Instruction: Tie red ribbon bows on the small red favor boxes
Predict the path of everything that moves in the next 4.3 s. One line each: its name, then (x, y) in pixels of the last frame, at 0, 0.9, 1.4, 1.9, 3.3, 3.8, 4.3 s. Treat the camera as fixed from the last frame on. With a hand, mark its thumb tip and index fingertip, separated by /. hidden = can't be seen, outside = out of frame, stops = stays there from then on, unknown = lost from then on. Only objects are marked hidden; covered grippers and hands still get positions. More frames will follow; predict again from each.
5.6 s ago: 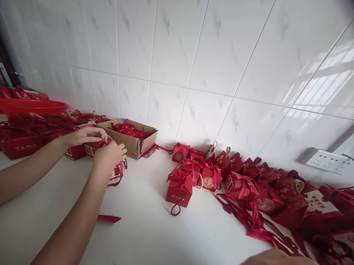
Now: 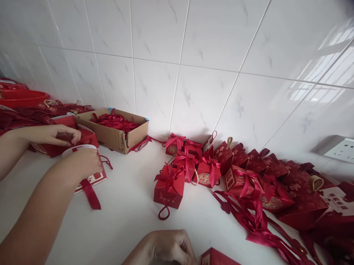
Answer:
small red favor box with gold characters: (217, 258) hidden hidden outside outside outside outside
red satin ribbon: hidden outside (254, 249) (258, 226) outside outside outside
left hand: (187, 252)/(183, 256) (132, 195)/(128, 196) (99, 170)/(108, 179) outside/(277, 251) (238, 252)/(236, 262) (219, 254)/(229, 258) outside

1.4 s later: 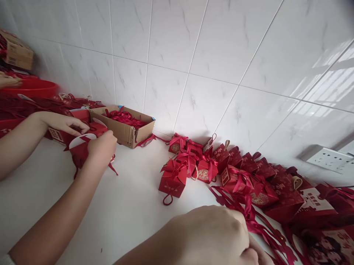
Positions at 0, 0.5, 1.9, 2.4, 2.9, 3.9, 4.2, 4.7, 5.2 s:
small red favor box with gold characters: hidden (218, 264) (211, 246) (212, 243) (214, 263) outside (221, 264) outside outside
red satin ribbon: (241, 214) (245, 201) (228, 233) (226, 236) (232, 238) (234, 238) (236, 237) (236, 239) (234, 241)
left hand: (126, 153)/(128, 163) (255, 217)/(256, 210) (229, 221)/(227, 230) (215, 226)/(222, 231) (228, 249)/(221, 248) (233, 244)/(222, 243) (234, 242)/(224, 241) (240, 254)/(228, 238) (242, 264)/(228, 242)

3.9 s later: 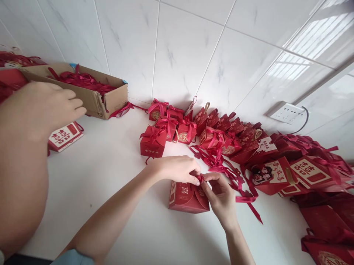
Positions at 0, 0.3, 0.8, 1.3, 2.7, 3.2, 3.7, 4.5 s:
red satin ribbon: (200, 179) (201, 178) (201, 179) (200, 181) (195, 181) (195, 182) (193, 184) (192, 185)
left hand: (199, 182)/(191, 184) (199, 181)/(193, 182) (202, 188)/(195, 180) (203, 193)/(195, 183) (195, 177)/(187, 179) (196, 179)/(187, 182) (191, 177)/(181, 179) (186, 183)/(175, 184)
right hand: (203, 180)/(204, 182) (205, 181)/(204, 184) (203, 183)/(202, 186) (198, 186)/(198, 188) (196, 186)/(195, 182) (200, 183)/(196, 186) (205, 184)/(201, 186) (208, 188)/(205, 189)

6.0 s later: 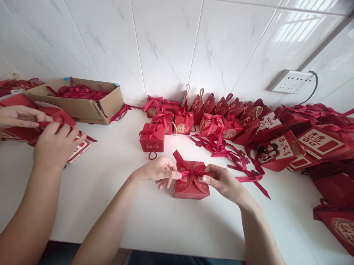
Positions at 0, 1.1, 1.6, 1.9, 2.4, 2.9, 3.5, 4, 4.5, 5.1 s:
small red favor box with gold characters: (191, 182) (179, 177) (183, 179) (184, 178) (183, 176) (183, 176) (183, 177) (187, 182) (192, 189) (178, 203)
red satin ribbon: (191, 173) (186, 173) (189, 173) (189, 173) (189, 170) (189, 170) (188, 172) (188, 171) (188, 170) (171, 181)
left hand: (183, 177)/(173, 181) (175, 180)/(171, 177) (172, 176)/(166, 175) (171, 176)/(165, 175) (172, 169)/(167, 170) (172, 172)/(166, 175) (173, 171)/(166, 173) unknown

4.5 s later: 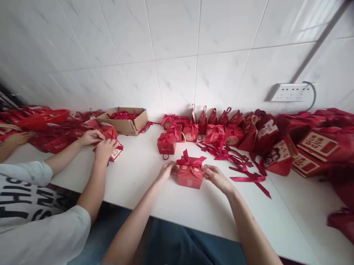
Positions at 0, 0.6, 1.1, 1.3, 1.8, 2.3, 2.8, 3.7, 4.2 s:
small red favor box with gold characters: (190, 174) (180, 183) (186, 190) (190, 195) (205, 213) (203, 211) stops
red satin ribbon: (190, 164) (178, 172) (185, 180) (191, 188) (204, 203) (195, 204) (198, 202) (198, 201) (206, 206)
right hand: (201, 170)/(204, 178) (214, 195)/(210, 197) (189, 204)/(194, 165) (194, 211)/(201, 171) (235, 242)/(230, 188) (201, 222)/(193, 218) (207, 220)/(201, 219) (207, 225)/(201, 220) (193, 234)/(191, 233)

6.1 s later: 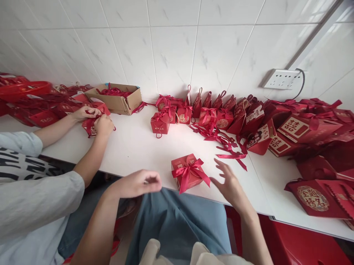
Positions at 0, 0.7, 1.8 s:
left hand: (165, 186)/(162, 189) (187, 168)/(188, 168) (186, 168)/(187, 169)
right hand: (210, 176)/(212, 161) (179, 185)/(176, 199) (205, 177)/(206, 189)

